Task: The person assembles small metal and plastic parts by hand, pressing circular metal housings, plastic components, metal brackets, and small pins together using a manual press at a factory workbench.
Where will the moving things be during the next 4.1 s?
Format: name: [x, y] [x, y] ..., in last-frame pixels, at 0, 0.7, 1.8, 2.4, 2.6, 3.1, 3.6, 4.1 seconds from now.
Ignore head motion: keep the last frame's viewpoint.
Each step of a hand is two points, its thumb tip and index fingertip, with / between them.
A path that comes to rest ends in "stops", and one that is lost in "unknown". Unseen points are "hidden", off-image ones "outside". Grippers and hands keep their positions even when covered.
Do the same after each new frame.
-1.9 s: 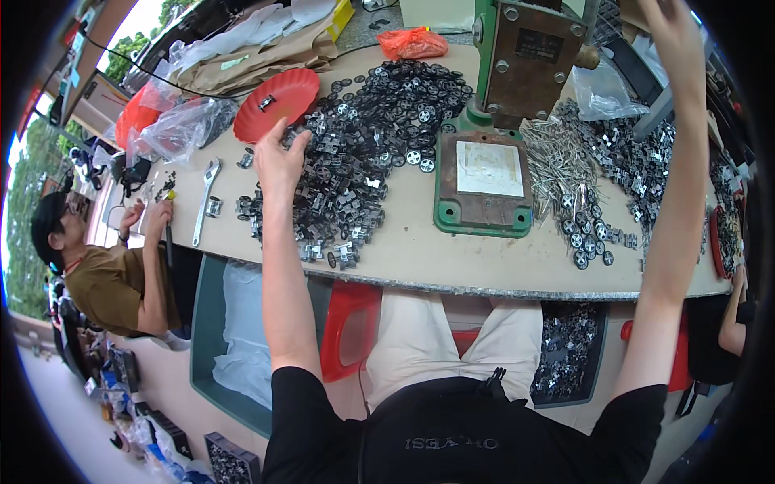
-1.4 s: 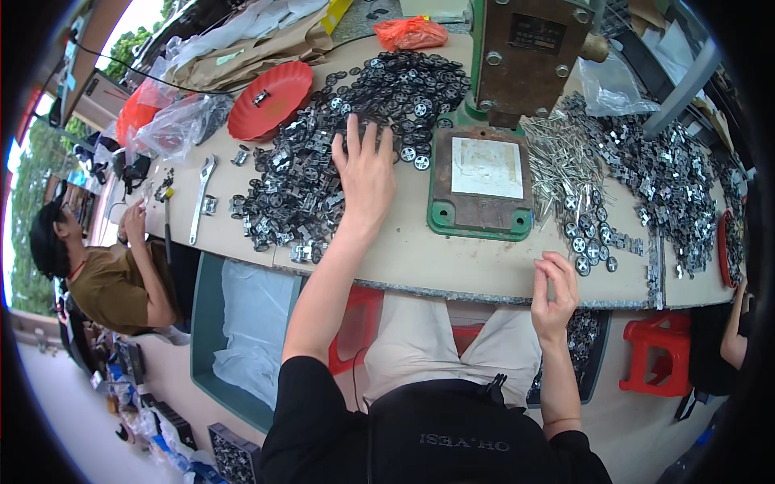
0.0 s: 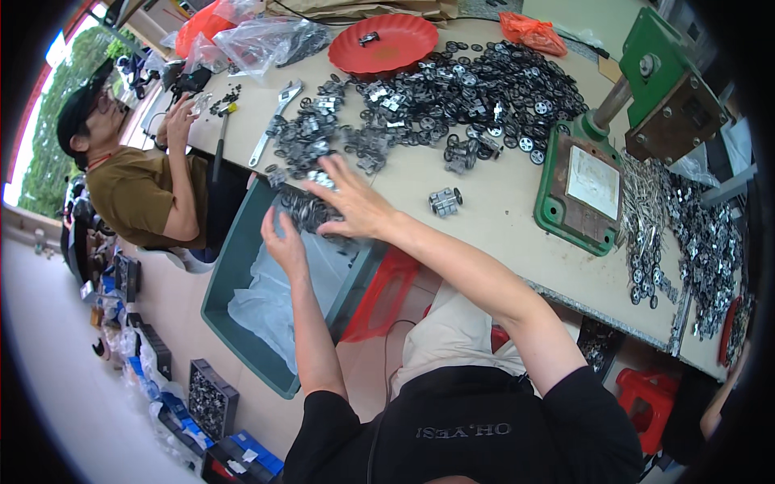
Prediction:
metal bracket with black wheels: [446, 202] [458, 163] [450, 176] [451, 174] [450, 173] [450, 175] [446, 182] [311, 192]
small bunch of metal wheel assemblies: hidden [305, 157] [296, 162] [288, 165] hidden hidden hidden hidden
left hand: [287, 213]/[275, 204] [390, 163]/[371, 136] [305, 156]/[294, 152] [308, 171]/[303, 160] [291, 172]/[286, 171] [400, 135]/[390, 121] [353, 112]/[343, 98] [334, 107]/[326, 93]
right hand: [321, 230]/[306, 181] [432, 205]/[439, 168] [445, 204]/[441, 189] [443, 203]/[439, 188] [443, 201]/[439, 186] [443, 205]/[443, 184] [442, 196]/[435, 170] [307, 225]/[298, 197]

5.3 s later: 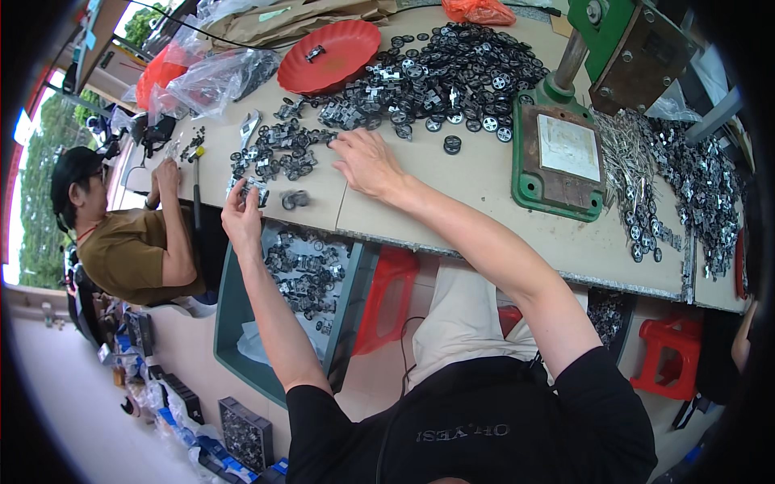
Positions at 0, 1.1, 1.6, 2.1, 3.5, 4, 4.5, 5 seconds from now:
metal bracket with black wheels: hidden [413, 69] [397, 126] [368, 143] [338, 197] stops
metal bracket with black wheels: hidden [361, 107] [242, 194] hidden hidden hidden hidden hidden
left hand: [254, 187]/[246, 179] [358, 114]/[359, 89] [254, 191]/[248, 187] [321, 284]/[298, 266] [325, 268]/[321, 259] [333, 289]/[326, 281] [330, 317]/[331, 311] [338, 306]/[337, 295]
right hand: [336, 161]/[337, 148] [403, 76]/[409, 60] [391, 136]/[397, 114] [367, 153]/[367, 137] [336, 209]/[333, 189] [340, 205]/[340, 186] stops

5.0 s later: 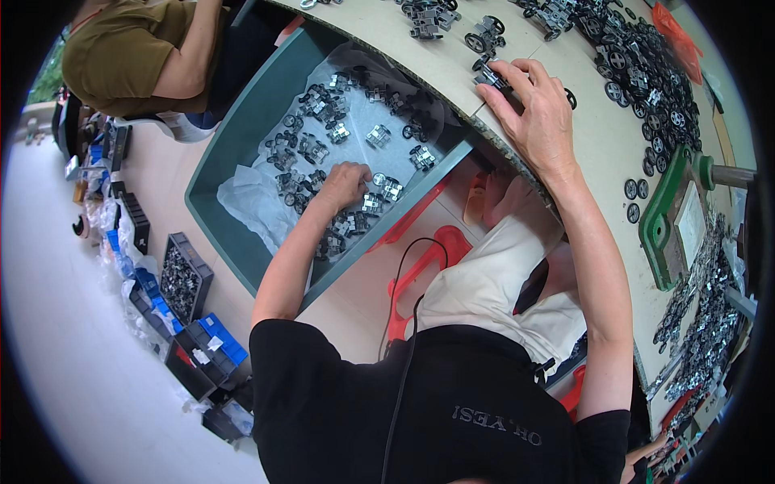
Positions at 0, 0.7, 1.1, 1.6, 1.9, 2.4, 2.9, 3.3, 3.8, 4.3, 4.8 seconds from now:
metal bracket with black wheels: [492, 76] [494, 78] [488, 78] [491, 79] [491, 76] [497, 78] [482, 73] [420, 97] hidden hidden hidden
bunch of metal wheel assemblies: hidden hidden hidden hidden hidden hidden hidden [432, 1] outside [391, 41] hidden
handful of metal wheel assemblies: hidden hidden hidden hidden hidden hidden hidden hidden hidden outside [459, 6]
left hand: [360, 188]/[365, 175] [375, 182]/[376, 175] [566, 23]/outside [405, 130]/[406, 114] [340, 136]/[338, 134] [393, 134]/[377, 141] [332, 164]/[321, 161] [287, 147]/[275, 142] outside [353, 11]/[352, 17] outside
right hand: [486, 89]/[497, 67] [487, 89]/[498, 68] [482, 89]/[493, 67] [486, 92]/[495, 70] [486, 90]/[497, 68] [492, 92]/[503, 70] [473, 88]/[484, 65] [417, 118]/[419, 98] [568, 25]/[588, 6] [414, 46]/[418, 18] outside

